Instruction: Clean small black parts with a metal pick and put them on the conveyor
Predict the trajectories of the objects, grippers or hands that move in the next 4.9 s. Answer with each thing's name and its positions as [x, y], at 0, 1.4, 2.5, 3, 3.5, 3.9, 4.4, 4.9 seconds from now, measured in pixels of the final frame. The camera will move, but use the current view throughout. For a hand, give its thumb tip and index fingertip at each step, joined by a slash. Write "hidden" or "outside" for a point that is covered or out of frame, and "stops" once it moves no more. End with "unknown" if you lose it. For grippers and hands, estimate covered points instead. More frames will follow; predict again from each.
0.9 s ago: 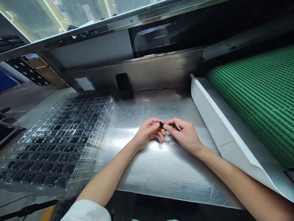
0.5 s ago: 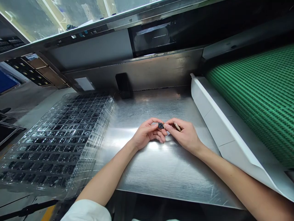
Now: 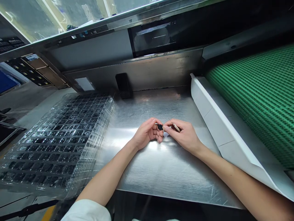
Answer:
metal pick: [175, 126] [169, 120] [163, 125] [164, 125] [167, 121] [175, 128] [174, 127] [164, 134]
small black plastic part: [160, 127] [160, 122] [158, 120] [159, 121] [160, 122] [162, 126] [151, 119] hidden
left hand: [158, 120]/[160, 126] [159, 123]/[160, 119] [158, 122]/[158, 118] [158, 122]/[159, 118] [159, 123]/[160, 119] [163, 126]/[164, 124] [152, 117]/[150, 117] [144, 114]/[144, 114]
right hand: [164, 125]/[164, 131] [168, 122]/[169, 129] [165, 126]/[170, 133] [165, 125]/[170, 133] [168, 123]/[171, 131] [166, 125]/[168, 132] [166, 126]/[164, 126] [160, 135]/[160, 133]

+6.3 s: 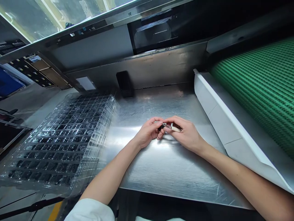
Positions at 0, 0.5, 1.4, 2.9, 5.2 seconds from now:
metal pick: [174, 128] [177, 121] [167, 120] [169, 122] hidden
small black plastic part: [162, 126] [165, 123] [161, 119] [163, 119] hidden
left hand: [164, 122]/[163, 122] [167, 126]/[171, 119] [163, 121]/[164, 116] [164, 121]/[165, 116] [49, 127]/[46, 126]
right hand: [166, 127]/[163, 124] [167, 122]/[169, 126] [169, 121]/[170, 129] [169, 123]/[171, 131] unknown

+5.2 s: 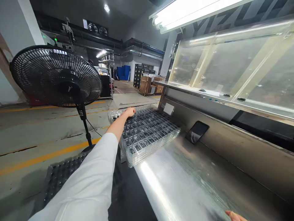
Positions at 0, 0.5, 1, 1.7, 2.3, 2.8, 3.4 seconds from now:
metal pick: hidden [222, 205] outside outside [219, 212] [216, 209] [219, 211]
left hand: [138, 113]/[136, 111] [144, 105]/[146, 104] outside/[244, 208] [221, 169]/[211, 166] [218, 173]/[205, 159] [217, 172]/[208, 163] [222, 176]/[216, 178]

